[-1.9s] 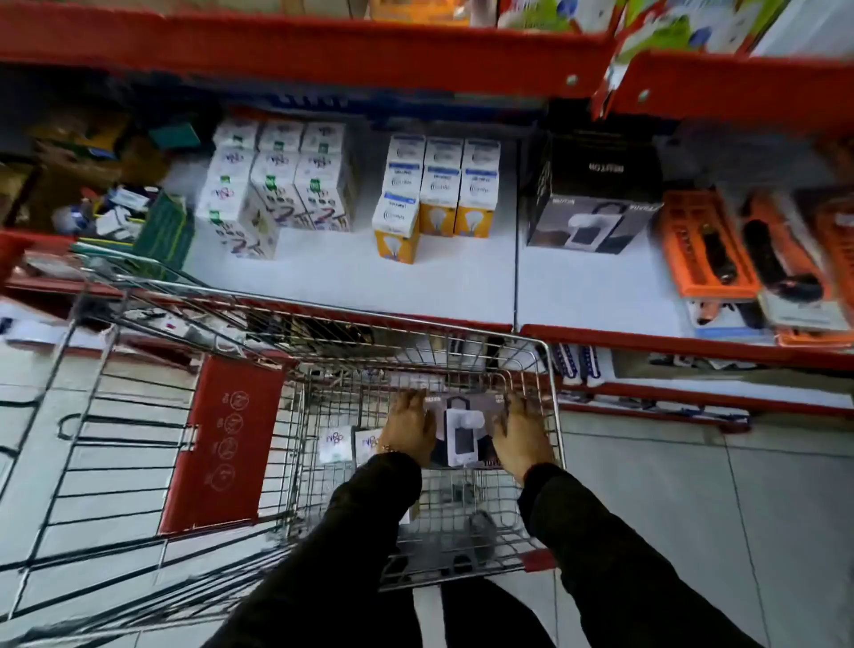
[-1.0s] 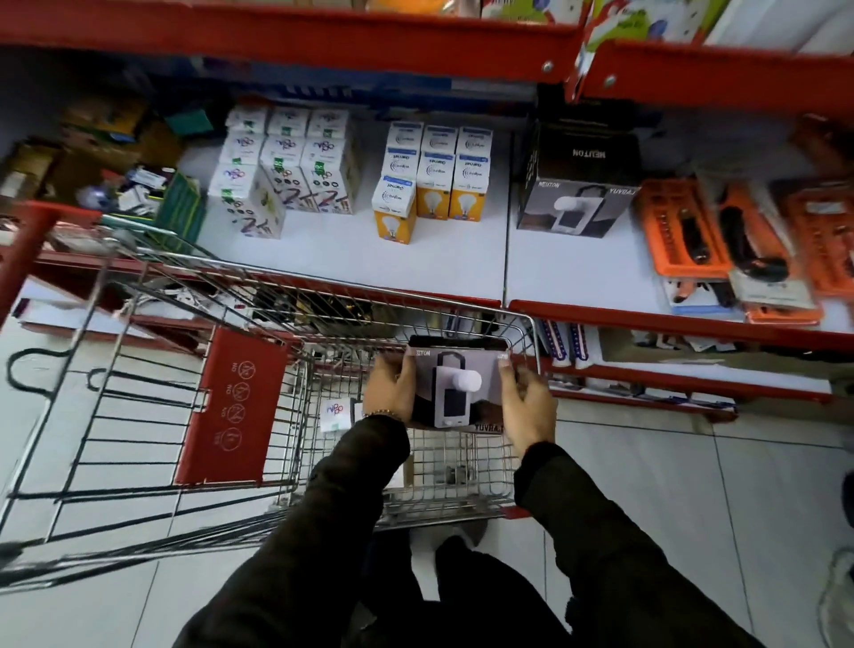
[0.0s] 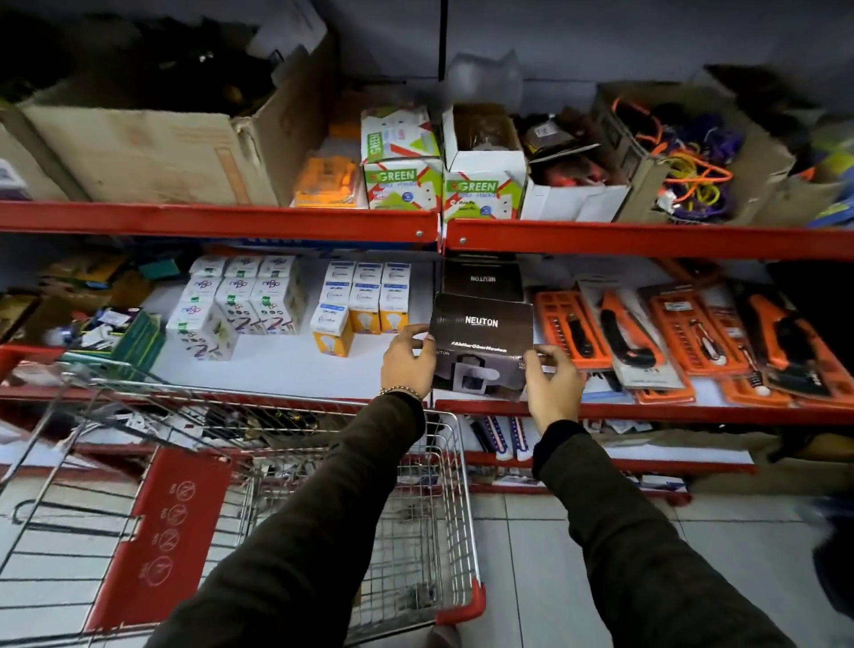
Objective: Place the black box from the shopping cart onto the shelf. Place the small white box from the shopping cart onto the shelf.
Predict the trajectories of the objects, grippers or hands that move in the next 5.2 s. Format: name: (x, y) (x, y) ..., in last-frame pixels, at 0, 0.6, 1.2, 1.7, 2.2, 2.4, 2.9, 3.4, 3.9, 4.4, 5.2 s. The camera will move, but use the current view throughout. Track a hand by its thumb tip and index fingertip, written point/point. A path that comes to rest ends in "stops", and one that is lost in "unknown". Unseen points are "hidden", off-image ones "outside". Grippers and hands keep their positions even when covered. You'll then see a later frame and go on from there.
small white box with colorful logo: hidden hidden (272, 515) (279, 523) (284, 528) (276, 519) (231, 471) (183, 366) (225, 327) stops
small white box with colorful logo: hidden hidden hidden (302, 519) (300, 526) (299, 516) (274, 470) (240, 364) (257, 327) (259, 330) (266, 332)
left hand: (428, 338)/(428, 330) (442, 349)/(440, 338) (413, 367)/(417, 349) (299, 476)/(302, 449) (270, 547)/(286, 510) (261, 543)/(277, 509) (239, 491)/(242, 446) (185, 384)/(201, 335) (201, 333)/(232, 305) (207, 342)/(230, 307) (283, 554)/(293, 508)
right hand: (528, 354)/(529, 353) (529, 355)/(529, 346) (466, 372)/(473, 349) (338, 487)/(345, 454) (311, 546)/(311, 510) (312, 539)/(310, 503) (264, 500)/(282, 451) (225, 394)/(245, 337) (256, 340)/(256, 305) (258, 340)/(258, 314) (301, 549)/(309, 504)

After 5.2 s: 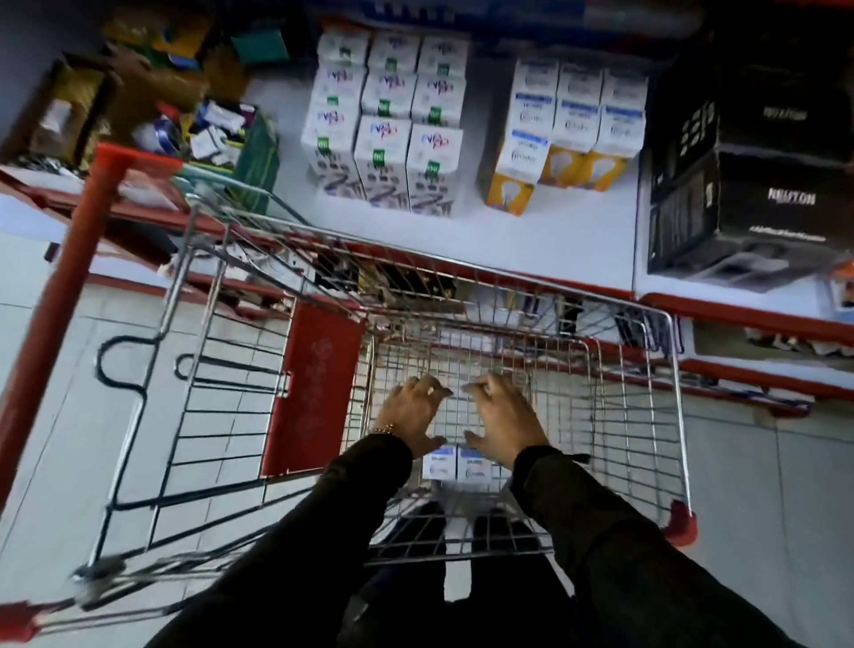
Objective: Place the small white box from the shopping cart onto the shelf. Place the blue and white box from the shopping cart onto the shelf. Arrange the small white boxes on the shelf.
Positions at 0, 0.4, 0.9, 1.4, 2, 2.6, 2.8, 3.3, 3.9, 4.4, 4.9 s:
blue and white light bulb box: (439, 464) (447, 467) (473, 412) (555, 309) (581, 188) (574, 179) (565, 183) (569, 173) stops
blue and white light bulb box: (474, 466) (468, 469) (515, 419) (615, 319) (618, 194) (611, 194) (615, 187) stops
left hand: (445, 437)/(447, 389) (444, 481)/(444, 434) (466, 428)/(467, 396) (573, 335)/(555, 280) (563, 186)/(574, 155) (570, 176)/(509, 194) (554, 174)/(495, 183) (557, 170)/(503, 178) (556, 167)/(509, 192) (407, 172)/(376, 204) (381, 169)/(356, 174)
right hand: (464, 435)/(467, 388) (481, 463)/(474, 434) (510, 451)/(512, 399) (600, 359)/(611, 292) (623, 214)/(627, 157) (628, 191)/(626, 205) (622, 192)/(612, 196) (623, 181)/(614, 187) (625, 178)/(614, 188) (526, 191)/(520, 199) (434, 158)/(433, 166)

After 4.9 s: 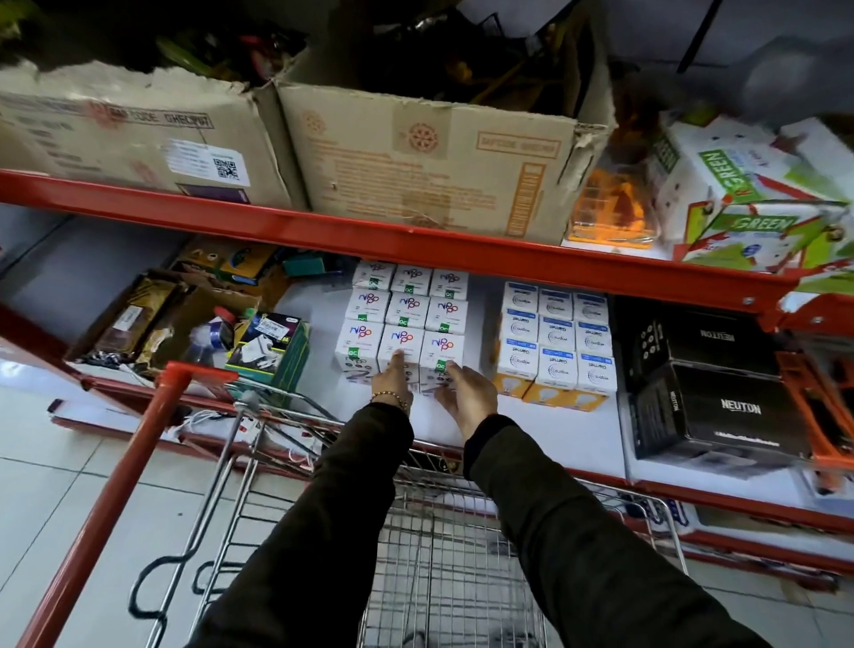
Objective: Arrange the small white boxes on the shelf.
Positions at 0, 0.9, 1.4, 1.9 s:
left hand: (400, 371)/(376, 370) (472, 400)/(482, 422) (668, 434)/(649, 430) (698, 435)/(677, 424)
right hand: (444, 366)/(444, 371) (568, 423)/(558, 428) (798, 468)/(814, 481) (791, 455)/(790, 461)

